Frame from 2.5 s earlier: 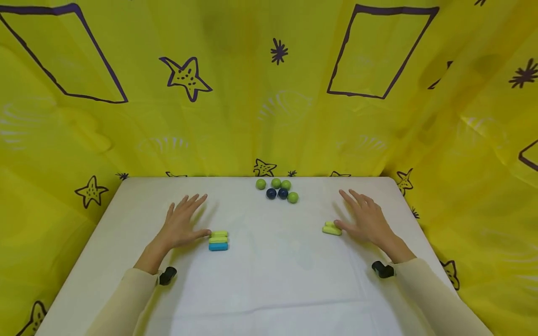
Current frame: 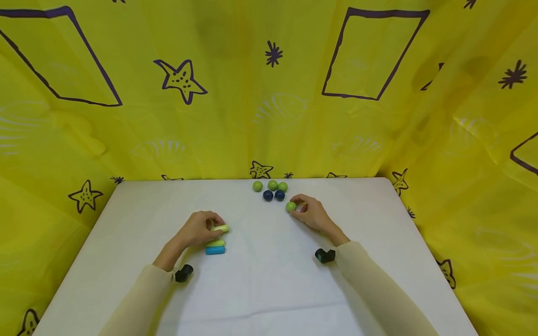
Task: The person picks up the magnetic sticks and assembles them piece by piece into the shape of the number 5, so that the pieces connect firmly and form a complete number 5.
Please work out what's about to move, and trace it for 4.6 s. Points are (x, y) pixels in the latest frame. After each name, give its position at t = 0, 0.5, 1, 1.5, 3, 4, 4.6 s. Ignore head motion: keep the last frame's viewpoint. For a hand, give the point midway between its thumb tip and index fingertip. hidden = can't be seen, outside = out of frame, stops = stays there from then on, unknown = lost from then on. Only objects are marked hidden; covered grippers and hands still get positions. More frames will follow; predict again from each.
green magnetic ball: (291, 207) (288, 213) stops
yellow-green magnetic stick: (220, 229) (239, 222) (258, 219) (269, 218) stops
dark blue magnetic ball: (267, 195) (267, 195) (267, 195) (267, 195) (267, 195) (265, 196) (259, 203)
left hand: (226, 231) (246, 224) (266, 221) (276, 220) (273, 195) (271, 197) (265, 204)
right hand: (294, 208) (292, 215) stops

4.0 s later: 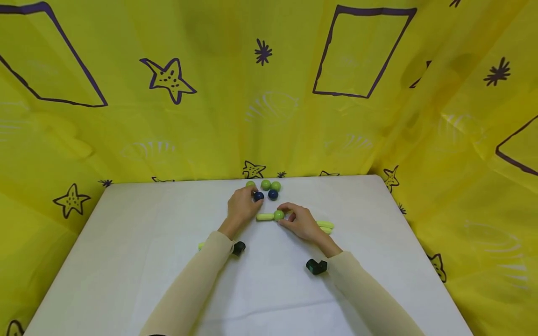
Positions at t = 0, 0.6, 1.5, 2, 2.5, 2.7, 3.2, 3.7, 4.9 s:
green magnetic ball: (279, 216) (279, 215) (277, 213) (278, 214) (272, 213) (266, 211) (258, 207) stops
yellow-green magnetic stick: (265, 217) (265, 216) (264, 213) (264, 215) (257, 214) (252, 212) (245, 207) stops
dark blue magnetic ball: (258, 196) (252, 203) (247, 215) (250, 215) (243, 215) (238, 213) (232, 208) stops
left hand: (264, 197) (258, 204) (252, 215) (255, 216) (249, 215) (243, 213) (236, 208) (234, 206) (212, 241)
right hand: (282, 216) (282, 216) (281, 213) (281, 214) (274, 213) (269, 211) (261, 207) stops

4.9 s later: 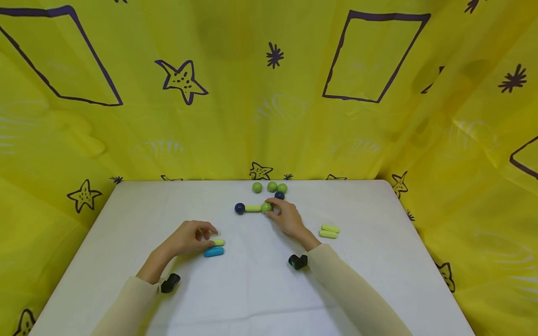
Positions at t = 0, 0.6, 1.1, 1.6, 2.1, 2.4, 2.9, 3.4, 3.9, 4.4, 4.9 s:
yellow-green magnetic stick: (216, 243) (218, 238) (219, 237) (221, 229) (229, 220) (233, 220) (237, 222) (239, 222) (240, 221) stops
left hand: (219, 240) (222, 239) (224, 239) (227, 231) (233, 217) (235, 218) (240, 220) (242, 220) (243, 219) stops

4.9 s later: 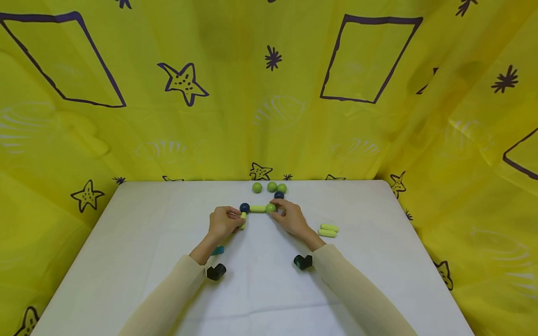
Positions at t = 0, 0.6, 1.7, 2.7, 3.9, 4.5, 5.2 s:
green magnetic ball: (256, 188) (256, 188) (256, 188) (258, 188) (244, 202) (238, 226) (239, 231)
left hand: (247, 219) (246, 212) (259, 185) (262, 187) (248, 202) (242, 227) (245, 234)

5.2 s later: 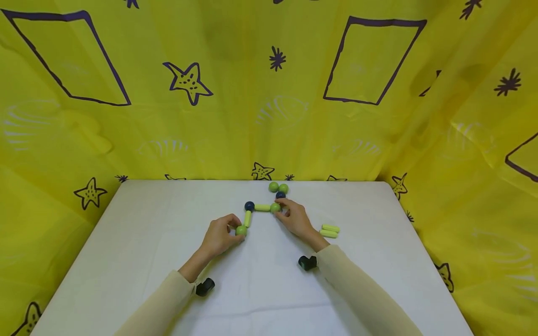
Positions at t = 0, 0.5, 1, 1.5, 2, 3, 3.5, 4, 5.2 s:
right hand: (279, 208) (274, 203) (256, 215) (251, 221) (249, 222) (250, 223) (250, 223) (260, 214) (328, 219)

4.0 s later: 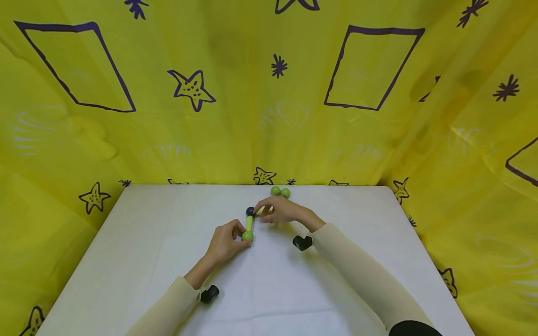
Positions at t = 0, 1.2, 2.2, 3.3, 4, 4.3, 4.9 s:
yellow-green magnetic stick: (332, 232) (332, 232) (331, 231) (333, 220) (307, 223) (294, 226) (275, 233)
right hand: (262, 218) (329, 223) (335, 233) (337, 221) (310, 224) (297, 226) (277, 234)

